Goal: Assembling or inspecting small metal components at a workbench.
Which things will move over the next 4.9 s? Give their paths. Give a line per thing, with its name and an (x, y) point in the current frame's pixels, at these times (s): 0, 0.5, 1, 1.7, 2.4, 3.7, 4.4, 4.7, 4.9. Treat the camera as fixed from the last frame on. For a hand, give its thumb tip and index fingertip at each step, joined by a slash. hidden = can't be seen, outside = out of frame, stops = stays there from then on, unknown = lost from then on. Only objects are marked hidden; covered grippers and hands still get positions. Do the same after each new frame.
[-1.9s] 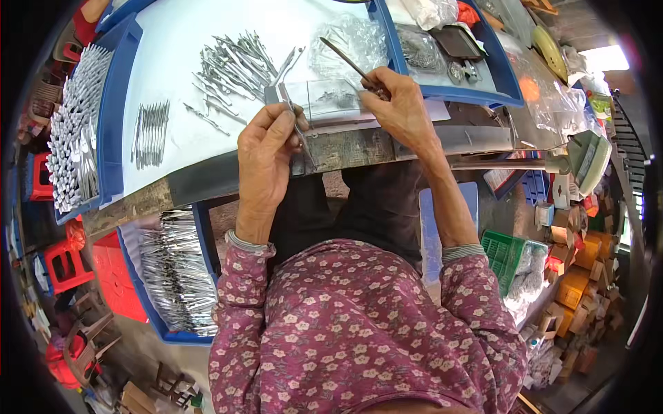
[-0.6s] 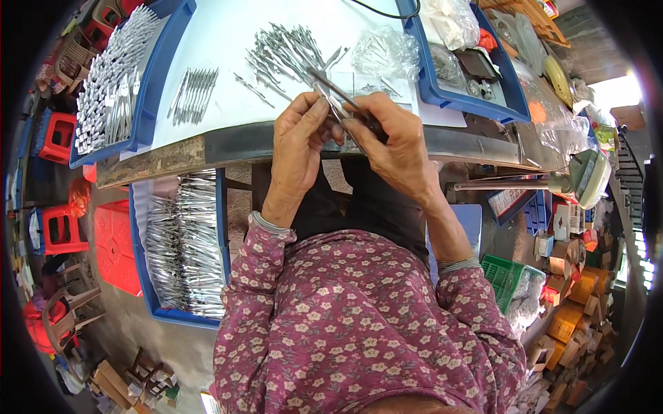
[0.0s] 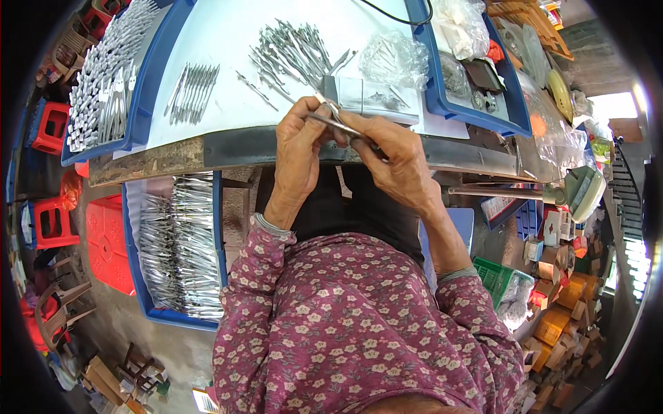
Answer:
dark-handled metal rod tool: (350, 130) (366, 89) (406, 58) (378, 71) (424, 68) (402, 89) (413, 88) (407, 80) (406, 78)
slim silver metal handle: (334, 112) (351, 94) (347, 94) (346, 100) (351, 94) (175, 89) stops
slim silver metal handle: (257, 91) (257, 91) (257, 91) (257, 91) (257, 91) (257, 91) (265, 96) (264, 81) (286, 66)
left hand: (323, 107)/(332, 109) (337, 101)/(332, 96) (331, 102)/(329, 97) (332, 102)/(331, 101) (328, 105)/(327, 100) (189, 103)/(186, 102) (266, 101)/(271, 93) (265, 84)/(268, 74) (289, 72)/(291, 65)
right hand: (358, 142)/(345, 117) (385, 102)/(374, 91) (372, 64)/(369, 53) (353, 83)/(366, 78) (393, 70)/(398, 68) (408, 104)/(412, 100) (408, 104)/(411, 100) (390, 100)/(394, 96) (382, 97)/(386, 90)

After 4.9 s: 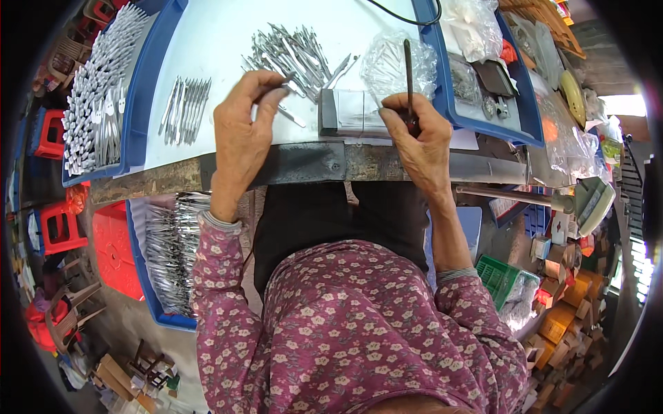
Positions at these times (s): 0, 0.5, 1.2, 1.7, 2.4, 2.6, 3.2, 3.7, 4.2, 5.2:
dark-handled metal rod tool: (410, 91) (380, 125) (359, 136) (370, 109) (405, 85) (368, 101) (415, 88) (441, 65) (381, 46) (380, 52)
slim silver metal handle: (276, 85) (347, 128) (340, 117) (349, 110) (346, 117) (345, 116) (356, 114) (377, 111) (266, 110) (166, 107)
small silver metal clip: (377, 101) (352, 118) (339, 113) hidden hidden hidden hidden hidden hidden hidden
left hand: (280, 91)/(282, 81) (332, 106)/(339, 101) (326, 104)/(339, 106) (336, 113)/(334, 105) (336, 121)/(336, 114) (338, 119)/(337, 114) (334, 120)/(333, 115) (355, 118)/(356, 111) (251, 124)/(250, 118) (279, 114)/(284, 103)
right hand: (383, 114)/(388, 105) (363, 137)/(362, 117) (360, 144)/(352, 122) (385, 117)/(373, 107) (367, 104)/(377, 91) (355, 111)/(367, 101) (384, 98)/(398, 94) (429, 68)/(429, 63) (392, 58)/(397, 57) (393, 61)/(397, 55)

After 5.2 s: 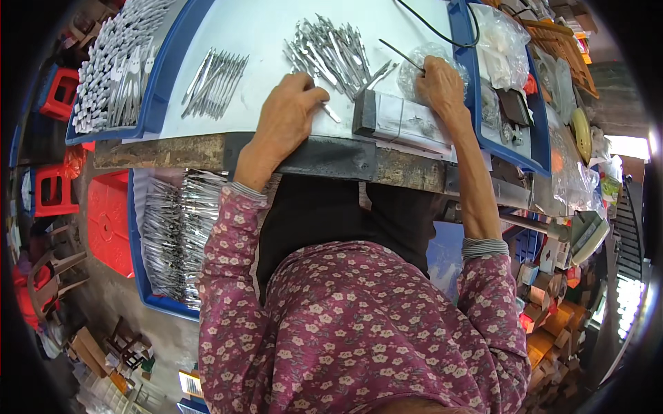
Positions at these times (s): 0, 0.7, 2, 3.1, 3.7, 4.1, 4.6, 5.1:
dark-handled metal rod tool: (414, 64) (457, 66) (404, 130) (407, 112) (438, 96) (442, 100) (456, 105) (488, 89)
slim silver metal handle: (323, 105) (333, 84) (394, 122) (395, 116) (391, 120) (391, 120) (396, 117) (414, 121)
small silver metal clip: hidden (435, 68) (392, 130) hidden hidden hidden hidden hidden
left hand: (314, 105)/(322, 96) (327, 91)/(333, 84) (370, 103)/(381, 108) (375, 115)/(374, 109) (372, 121)/(373, 116) (373, 122)/(373, 118) (371, 123)/(372, 117) (388, 125)/(390, 118)
right hand: (426, 75)/(430, 70) (436, 74)/(435, 68) (396, 144)/(398, 123) (419, 123)/(411, 111) (413, 107)/(419, 95) (410, 105)/(422, 103) (429, 109)/(438, 111) (471, 89)/(469, 85)

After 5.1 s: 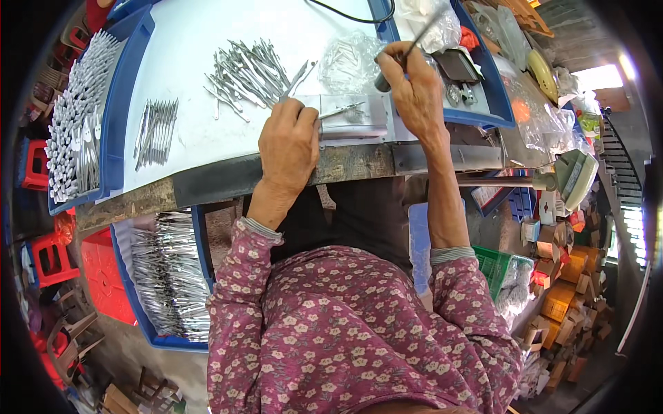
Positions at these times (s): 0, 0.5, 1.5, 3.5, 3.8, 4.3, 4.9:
dark-handled metal rod tool: (406, 54) (340, 44) (357, 39) (347, 75) (341, 89) (320, 121) (310, 142)
slim silver metal handle: (334, 112) (225, 123) (141, 129) stops
slim silver metal handle: hidden hidden hidden (311, 134) (310, 133) (299, 124) (294, 132)
small silver metal clip: hidden hidden hidden (340, 98) (326, 110) (307, 130) hidden
left hand: (315, 124)/(313, 116) (219, 137)/(215, 134) (184, 130)/(183, 122) (308, 133)/(310, 125) (306, 132)/(310, 129) (301, 133)/(304, 130) (297, 138)/(298, 136)
right hand: (386, 60)/(385, 57) (349, 60)/(347, 51) (362, 56)/(364, 55) (339, 105)/(344, 103) (326, 123)/(322, 114) (316, 144)/(314, 123) (317, 151)/(305, 133)

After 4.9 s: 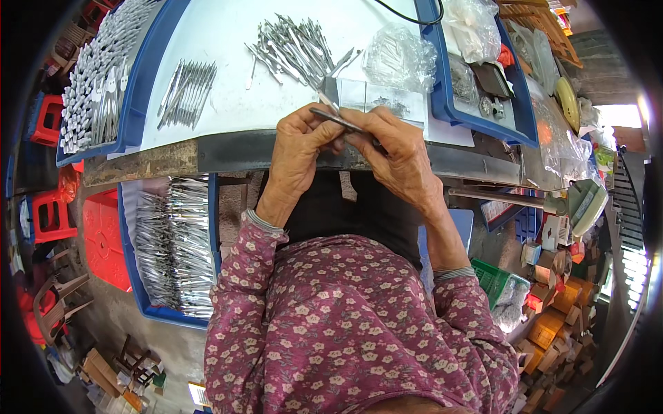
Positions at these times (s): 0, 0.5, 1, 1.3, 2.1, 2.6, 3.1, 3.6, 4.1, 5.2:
dark-handled metal rod tool: (352, 126) (360, 104) (393, 63) (390, 77) (402, 84) (449, 93) (439, 99) stops
slim silver metal handle: (337, 114) (348, 108) (351, 104) (348, 104) (355, 104) (367, 103) (344, 86) (166, 96) (170, 86) (170, 86)
left hand: (339, 120)/(339, 118) (343, 108)/(338, 103) (337, 109)/(336, 104) (339, 108)/(337, 102) (340, 108)/(339, 104) (356, 108)/(356, 97) (331, 96)/(330, 90) (197, 102)/(194, 101) (204, 92)/(202, 84) (335, 63)/(326, 62)
right hand: (357, 137)/(350, 116) (379, 112)/(366, 100) (365, 73)/(358, 62) (360, 90)/(372, 79) (368, 85)/(383, 77) (416, 87)/(418, 90) (408, 95)/(413, 94) (407, 93)/(412, 91) (405, 95)/(414, 90) (396, 97)/(408, 91)

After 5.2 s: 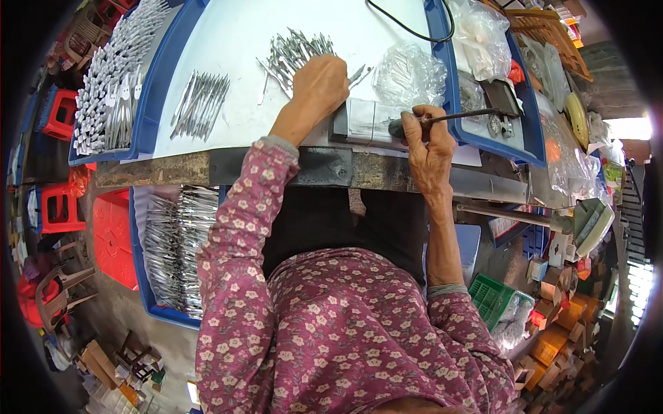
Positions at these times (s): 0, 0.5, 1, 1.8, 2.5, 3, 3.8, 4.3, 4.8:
dark-handled metal rod tool: (445, 117) (444, 116) (442, 115) (442, 117) (443, 119) (446, 119) (440, 114) (425, 66) (386, 73)
slim silver metal handle: (355, 75) hidden hidden hidden hidden hidden (352, 102) (353, 127) (344, 129)
left hand: (346, 80)/(336, 79) (345, 83)/(346, 78) (348, 83)/(344, 78) (346, 85)/(341, 82) (350, 87)/(344, 83) (353, 82)/(343, 82) (354, 111)/(356, 109) (354, 131)/(354, 125) (348, 137)/(347, 127)

